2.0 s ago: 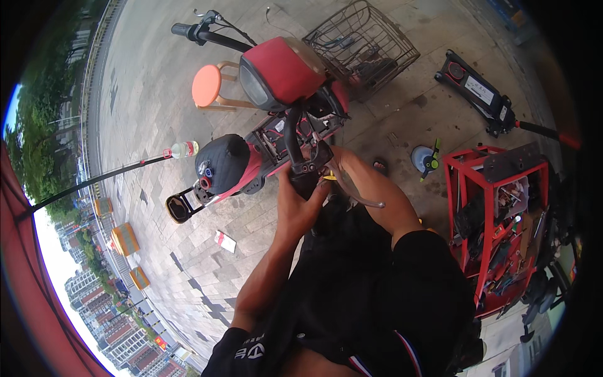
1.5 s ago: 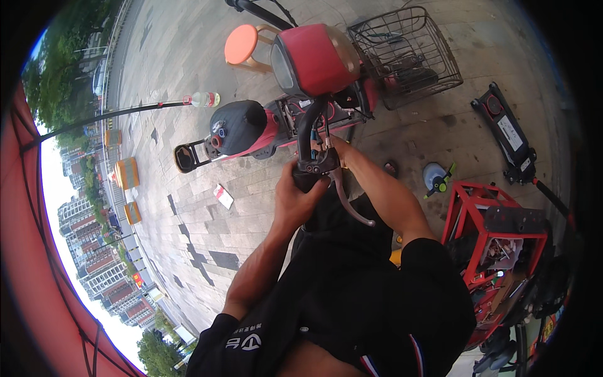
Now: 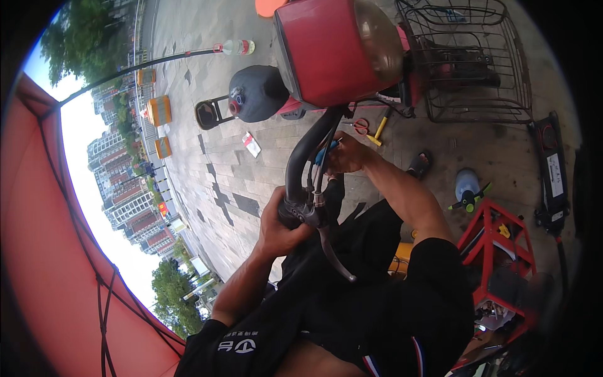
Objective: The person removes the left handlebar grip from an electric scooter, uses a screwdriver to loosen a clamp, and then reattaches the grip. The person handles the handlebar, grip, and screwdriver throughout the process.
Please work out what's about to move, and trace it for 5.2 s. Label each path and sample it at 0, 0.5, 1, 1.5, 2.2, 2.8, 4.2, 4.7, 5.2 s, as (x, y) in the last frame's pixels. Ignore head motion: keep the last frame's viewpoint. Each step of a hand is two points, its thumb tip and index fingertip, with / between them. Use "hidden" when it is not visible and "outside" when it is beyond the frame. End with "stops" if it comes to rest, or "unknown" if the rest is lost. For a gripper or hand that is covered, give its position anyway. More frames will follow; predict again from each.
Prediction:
black handlebar grip: (289, 215) (281, 226) (287, 227) (290, 226) (289, 229) (289, 225) (302, 199) (306, 192) (305, 192)
blue T-handle screwdriver: (324, 155) (326, 161) (314, 172) (309, 169) (308, 171) (306, 169) (361, 162) hidden hidden
left hand: (312, 219)/(303, 193) (309, 228)/(297, 201) (307, 232)/(292, 209) (307, 234)/(294, 208) (305, 233)/(292, 207) (303, 230)/(295, 215) (324, 211)/(320, 195) (328, 207)/(329, 190) (327, 207)/(328, 192)
right hand: (330, 134)/(311, 157) (336, 154)/(306, 156) (318, 162)/(317, 182) (310, 160)/(321, 174) (303, 150)/(309, 161) (311, 147)/(302, 155) (377, 165)/(365, 149) (380, 165)/(357, 149) (362, 156)/(360, 145)

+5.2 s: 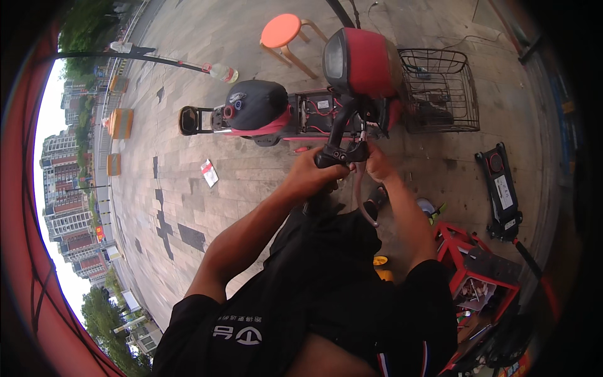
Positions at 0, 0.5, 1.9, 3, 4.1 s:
black handlebar grip: (324, 162) (329, 161) (306, 225) (221, 220) (207, 218)
blue T-handle screwdriver: hidden hidden (356, 206) (238, 273) (220, 242)
left hand: (346, 171)/(342, 165) (351, 171)/(348, 162) (314, 237)/(311, 212) (207, 191)/(222, 199) (191, 205)/(218, 201)
right hand: (354, 157)/(353, 148) (360, 147)/(351, 152) (361, 209)/(356, 199) (238, 273)/(237, 271) (217, 229)/(216, 219)

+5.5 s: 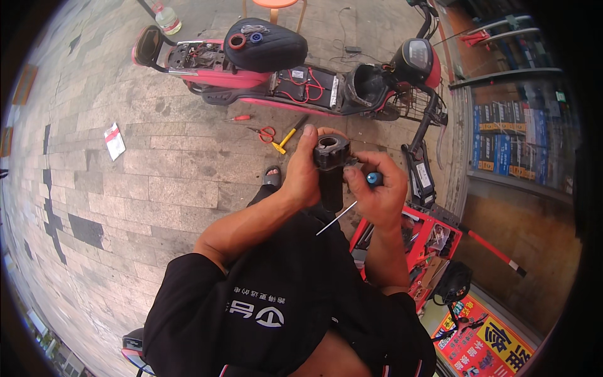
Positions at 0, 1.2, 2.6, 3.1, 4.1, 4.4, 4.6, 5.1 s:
black handlebar grip: (331, 168) (322, 157) (311, 151) (319, 173) (312, 162) (321, 167) (323, 174) (328, 166)
blue T-handle screwdriver: (366, 188) (408, 174) (383, 181) (378, 192) (414, 177) (385, 160) (364, 163) (370, 160)
left hand: (303, 124)/(342, 139) (316, 152)/(330, 131) (310, 157)/(318, 127) (319, 198)/(330, 146) (301, 141)/(326, 131) (301, 134)/(334, 132) (310, 137)/(340, 141) (336, 165)/(342, 138)
right hand: (346, 170)/(358, 158) (434, 157)/(425, 150) (405, 202)/(397, 178) (391, 199)/(379, 182) (418, 186)/(422, 176) (374, 174)/(382, 167) (344, 167)/(351, 155) (353, 160)/(359, 154)

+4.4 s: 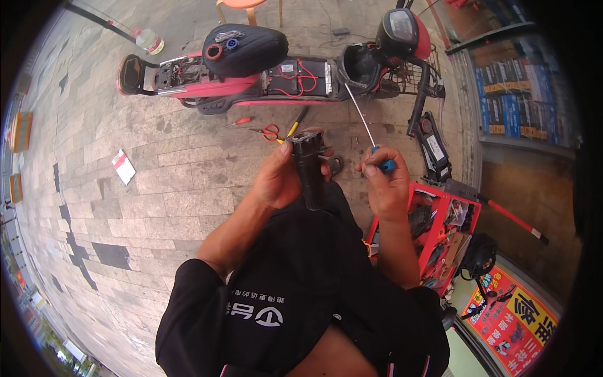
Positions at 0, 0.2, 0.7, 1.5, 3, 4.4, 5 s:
black handlebar grip: (310, 170) (314, 176) (316, 168) (336, 167) (343, 167) (318, 158) (305, 164)
blue T-handle screwdriver: (377, 152) (355, 157) (362, 153) (374, 175) (379, 180) (361, 180) (353, 171)
left hand: (282, 142)/(320, 130) (292, 143)/(328, 138) (323, 167)/(329, 135) (314, 168)/(318, 134) (322, 158)/(324, 143) (326, 162)/(318, 135) (285, 140)/(308, 138)
right hand: (368, 168)/(375, 160) (335, 165)/(340, 152) (344, 156)/(348, 149) (358, 184)/(355, 173) (368, 180)/(363, 177) (353, 182)/(348, 174) (349, 189)/(351, 164)

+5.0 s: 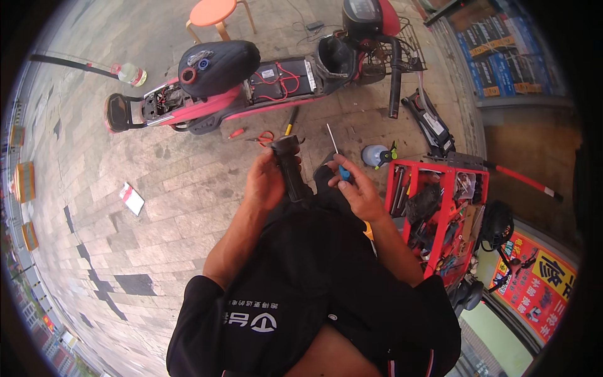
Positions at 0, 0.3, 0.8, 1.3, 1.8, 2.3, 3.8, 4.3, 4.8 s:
black handlebar grip: (291, 169) (281, 169) (320, 158) (374, 153) (390, 154) (403, 161) (385, 194) (380, 170) (392, 165)
blue T-handle screwdriver: (341, 166) (350, 168) (431, 203) (452, 191) hidden hidden hidden hidden hidden
black throttle cable with end fitting: hidden hidden hidden hidden hidden hidden (356, 108) (354, 139) (382, 135)
left hand: (266, 150)/(289, 142) (262, 151)/(281, 143) (316, 133)/(328, 135) (374, 128)/(382, 135) (385, 131)/(388, 135) (395, 147)/(383, 133) (361, 113)/(359, 115) (354, 128)/(358, 131) (379, 117)/(385, 121)
right hand: (340, 185)/(338, 159) (347, 185)/(352, 160) (423, 203)/(436, 201) (449, 190)/(455, 190) (439, 163)/(441, 158) (411, 164)/(398, 155) (389, 197)/(384, 195) (377, 170)/(377, 168) (378, 158)/(383, 156)

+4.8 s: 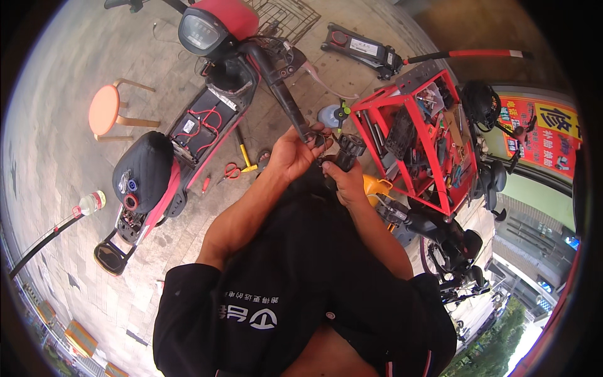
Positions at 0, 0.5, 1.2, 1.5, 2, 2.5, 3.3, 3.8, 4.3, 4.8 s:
black handlebar grip: (344, 158) (357, 159) (358, 152) (366, 149) (364, 150) (355, 153) (365, 149) (360, 149) (359, 138) (352, 138)
black throttle cable with end fitting: (316, 139) (327, 138) (327, 140) (327, 137) (327, 135) (328, 134) (329, 136) (326, 140) stops
left hand: (301, 123)/(309, 123) (321, 134)/(325, 125) (321, 130)/(328, 134) (317, 124)/(325, 129) (314, 123)/(324, 125) (316, 122)/(324, 119) (313, 127)/(324, 116) (309, 128)/(316, 123) (316, 132)/(320, 126) (323, 139)/(320, 136)
right hand: (325, 163)/(330, 154) (341, 160)/(345, 157) (342, 159)/(348, 151) (359, 153)/(361, 145) (361, 158)/(364, 143) (353, 163)/(355, 150) (369, 143)/(358, 145) (360, 145)/(353, 143) (356, 151)/(365, 128) (343, 152)/(353, 130)

